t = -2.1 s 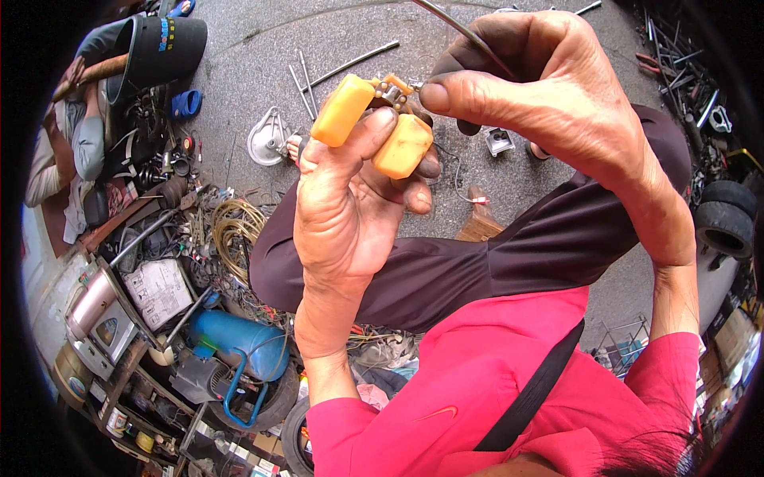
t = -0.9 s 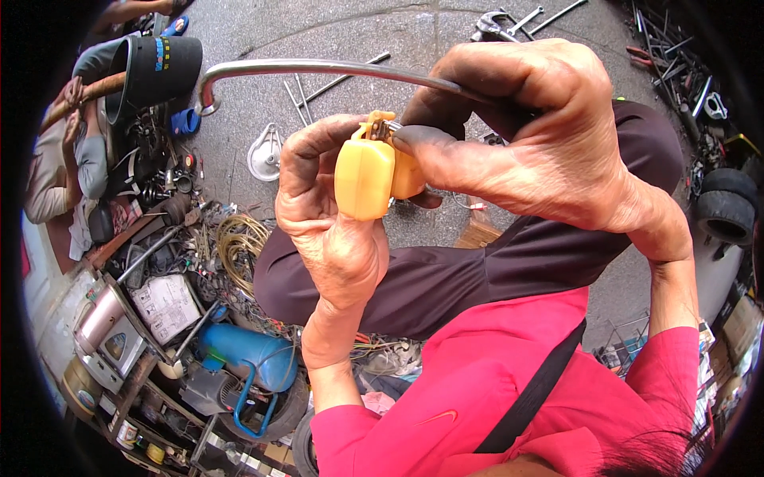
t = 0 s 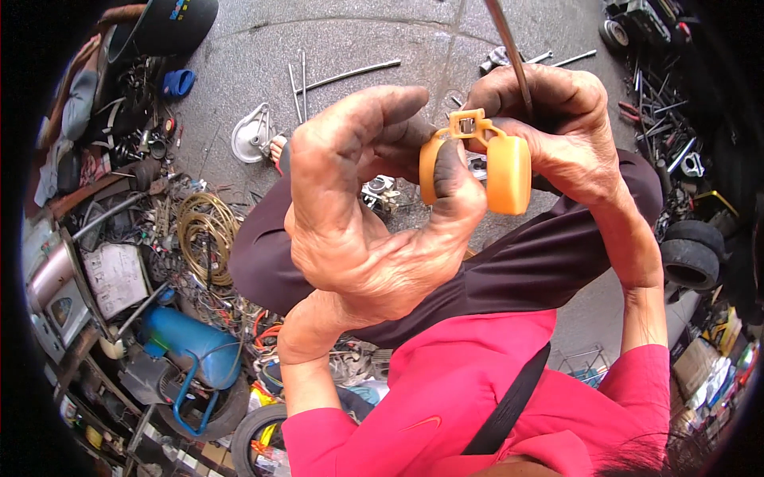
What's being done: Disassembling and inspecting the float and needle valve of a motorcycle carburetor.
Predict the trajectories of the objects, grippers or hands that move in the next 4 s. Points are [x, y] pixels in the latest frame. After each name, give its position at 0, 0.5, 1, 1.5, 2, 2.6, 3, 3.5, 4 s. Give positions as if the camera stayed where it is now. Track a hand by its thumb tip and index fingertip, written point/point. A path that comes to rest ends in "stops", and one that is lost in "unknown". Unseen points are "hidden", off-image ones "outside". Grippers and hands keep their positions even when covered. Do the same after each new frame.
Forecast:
yellow twin carburetor float: [475, 161] [470, 159] [479, 158] [486, 147] [422, 135] [414, 127] [416, 122] [424, 132] [455, 171]
bent metal rod tool: [506, 38] [516, 34] [517, 39] [533, 35] [479, 31] [503, 50] [516, 57] [500, 45] [508, 31]
small metal needle valve: [467, 124] [471, 122] [463, 117] [456, 112] [448, 108] [443, 98] [449, 89] [444, 103] [467, 114]
left hand: [442, 149]/[381, 87] [437, 150]/[420, 114] [439, 142]/[445, 120] [468, 152]/[437, 101] [417, 130]/[408, 98] [414, 122]/[406, 93] [403, 118]/[412, 92] [429, 131]/[411, 93] [451, 166]/[414, 110]
right hand: [482, 138]/[466, 103] [492, 134]/[461, 95] [490, 131]/[466, 99] [489, 122]/[473, 92] [473, 124]/[463, 93] [468, 104]/[465, 83] [473, 99]/[469, 73] [478, 120]/[477, 94] [490, 136]/[499, 100]

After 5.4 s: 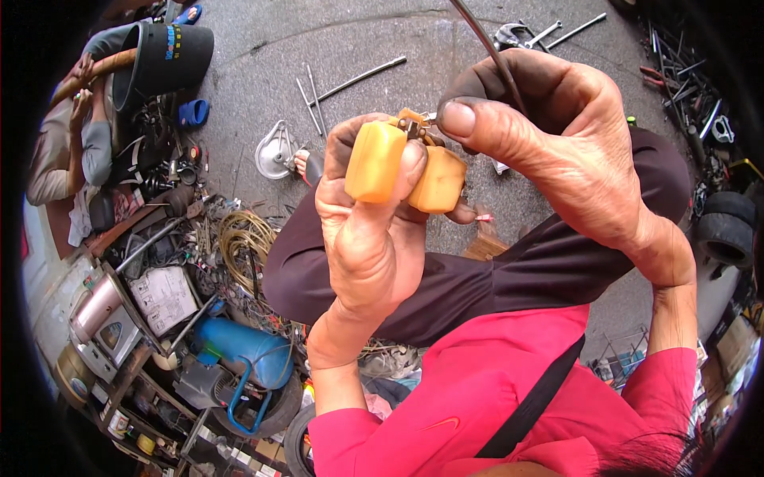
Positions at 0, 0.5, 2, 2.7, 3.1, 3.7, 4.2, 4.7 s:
yellow twin carburetor float: [403, 165] [403, 154] [408, 174] [420, 212] [428, 214] [428, 212] [424, 214] [445, 184]
bent metal rod tool: [487, 45] [489, 56] [484, 53] [430, 28] [435, 39] [395, 100] [385, 100] [422, 39]
small metal needle valve: [430, 117] [426, 111] [423, 124] [431, 151] [432, 148] [429, 152] [424, 154] [421, 144]
left hand: [392, 152]/[382, 118] [398, 149]/[382, 121] [410, 173]/[373, 127] [423, 201]/[366, 160] [428, 200]/[373, 156] [429, 252]/[368, 153] [432, 276]/[362, 154] [424, 169]/[340, 163]
right hand: [447, 121]/[451, 107] [450, 124]/[449, 94] [457, 146]/[456, 102] [457, 170]/[468, 122] [464, 166]/[475, 114] [469, 164]/[468, 113] [465, 166]/[462, 109] [467, 156]/[450, 107]

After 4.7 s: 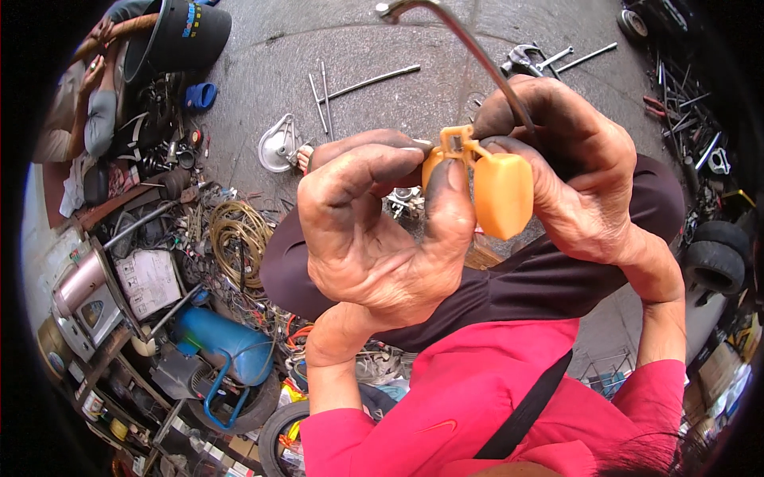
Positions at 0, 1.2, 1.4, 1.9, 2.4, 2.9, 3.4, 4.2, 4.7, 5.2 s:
yellow twin carburetor float: [480, 181] [468, 166] [464, 163] [443, 160] [452, 154] [466, 182] [471, 188] [470, 195] [468, 195] [453, 177]
bent metal rod tool: [472, 48] [451, 52] [458, 49] [467, 61] [482, 58] [495, 59] [503, 63] [522, 65] [527, 65] [515, 66]
small metal needle valve: [456, 143] [461, 138] [457, 136] [435, 134] [441, 125] [443, 147] [447, 155] [451, 165] [452, 164] [439, 148]
left hand: [457, 166]/[385, 147] [452, 173]/[401, 131] [450, 169]/[402, 127] [434, 157]/[404, 114] [366, 131]/[376, 117] [414, 162]/[419, 121] [432, 189]/[433, 140] [432, 189]/[433, 148] [433, 186]/[434, 145] [380, 142]/[403, 117]
right hand: [499, 159]/[486, 114] [475, 128]/[449, 118] [487, 110]/[458, 119] [478, 154]/[458, 119] [484, 134]/[460, 119] [502, 147]/[462, 113] [514, 147]/[463, 118] [511, 170]/[465, 132] [510, 170]/[465, 128] [495, 156]/[456, 118]

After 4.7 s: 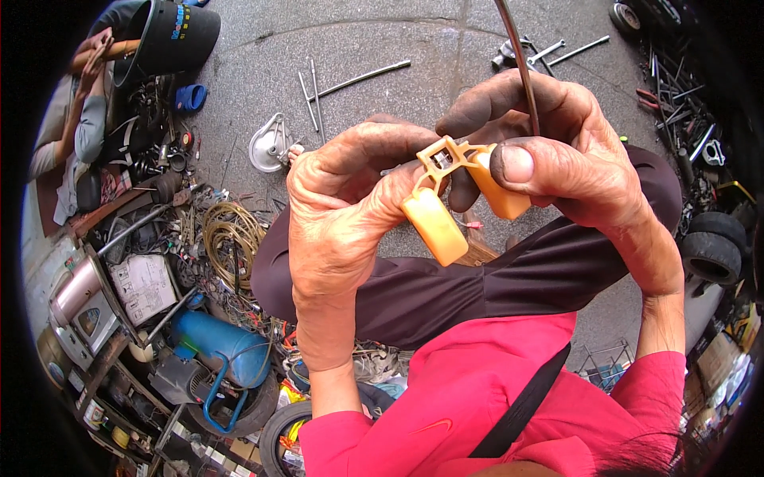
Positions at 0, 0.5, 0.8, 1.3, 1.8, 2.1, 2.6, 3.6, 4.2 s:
yellow twin carburetor float: [461, 191] [445, 173] [436, 176] [413, 165] [417, 143] [419, 142] [412, 145] [429, 163] [409, 146]
bent metal rod tool: [519, 55] [506, 57] [478, 61] [468, 62] [482, 53] [477, 60] [456, 54] [456, 64] [441, 85]
small metal needle valve: [443, 159] [429, 143] [423, 135] [413, 123] [405, 113] [405, 115] hidden hidden hidden
left hand: [424, 183]/[424, 139] [367, 138]/[391, 112] [409, 149]/[401, 124] [361, 130]/[373, 114] [296, 120]/[362, 104] [391, 128]/[392, 111] [383, 127]/[390, 114] [411, 141]/[418, 130] [380, 125]/[393, 114]
right hand: [504, 163]/[455, 121] [488, 149]/[446, 111] [468, 156]/[432, 118] [463, 165]/[438, 131] [470, 140]/[442, 108] [459, 146]/[444, 120] [455, 131]/[448, 121] [458, 140]/[458, 139] [442, 174]/[437, 155]

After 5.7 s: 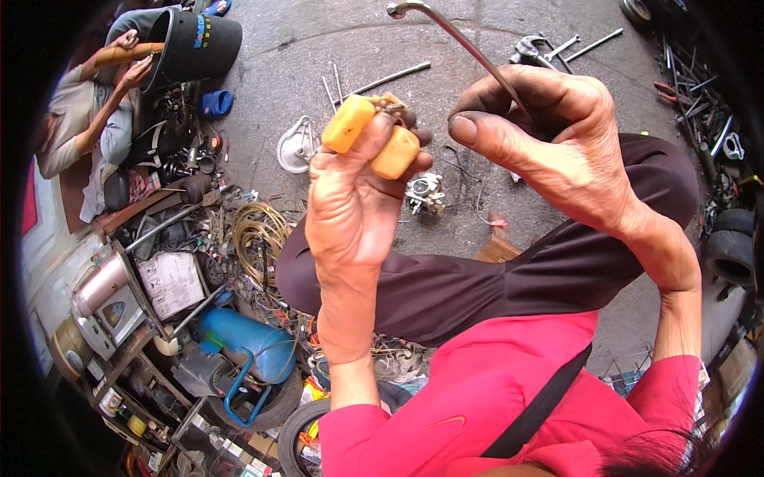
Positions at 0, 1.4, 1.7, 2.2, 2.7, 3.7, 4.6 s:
yellow twin carburetor float: [371, 135] [417, 145] [413, 143] [391, 142] [395, 138] [426, 137] [431, 133]
bent metal rod tool: [470, 48] [442, 82] [437, 82] [444, 59] [434, 72] [449, 75] [456, 50]
small metal needle valve: hidden [444, 118] [441, 117] [412, 112] [419, 112] hidden [424, 108]
left hand: [371, 127]/[377, 106] [426, 146]/[403, 112] [421, 144]/[400, 111] [384, 134]/[376, 108] [397, 126]/[404, 106] [411, 142]/[428, 116] [433, 148]/[377, 97]
right hand: [465, 139]/[463, 117] [467, 133]/[481, 110] [467, 133]/[478, 109] [469, 137]/[470, 107] [470, 128]/[459, 102] [448, 180]/[447, 140] [460, 133]/[452, 127]

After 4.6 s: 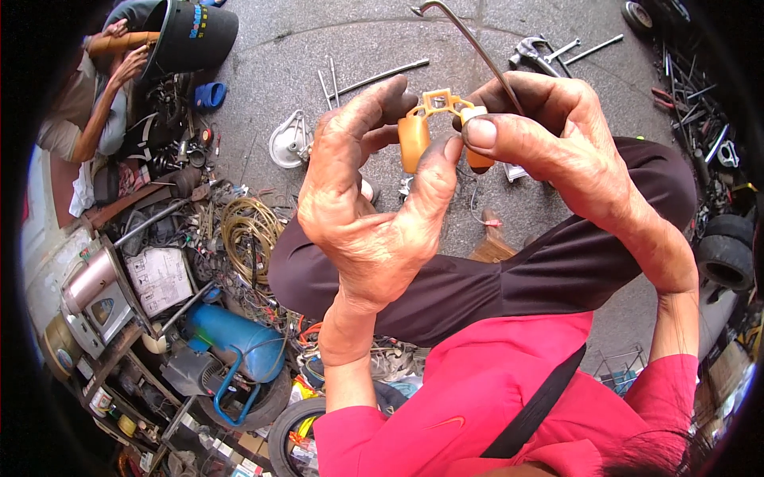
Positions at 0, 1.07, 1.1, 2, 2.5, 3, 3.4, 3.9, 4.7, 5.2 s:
yellow twin carburetor float: [444, 129] [451, 107] [449, 105] hidden [505, 285] [547, 221] [540, 165] [527, 160] [521, 172] [521, 172]
bent metal rod tool: [475, 45] [485, 33] [484, 31] [481, 86] [479, 109] [520, 127] [547, 112] [554, 129] [548, 132] [541, 126]
small metal needle valve: [438, 103] [446, 81] [445, 80] hidden hidden hidden hidden hidden hidden hidden
left hand: [443, 145]/[388, 88] [457, 161]/[383, 77] [457, 159]/[385, 76] [414, 126]/[418, 125] [453, 135]/[449, 130] [495, 156]/[490, 152] [503, 149]/[501, 147] [499, 161]/[496, 161] [492, 169]/[489, 166] [483, 158]/[479, 156]
right hand: [478, 130]/[464, 124] [490, 110]/[480, 116] [488, 108]/[479, 115] [453, 140]/[451, 135] [485, 159]/[480, 149] [535, 168]/[539, 149] [561, 148]/[564, 142] [569, 163]/[577, 163] [567, 164]/[566, 158] [558, 166]/[560, 154]

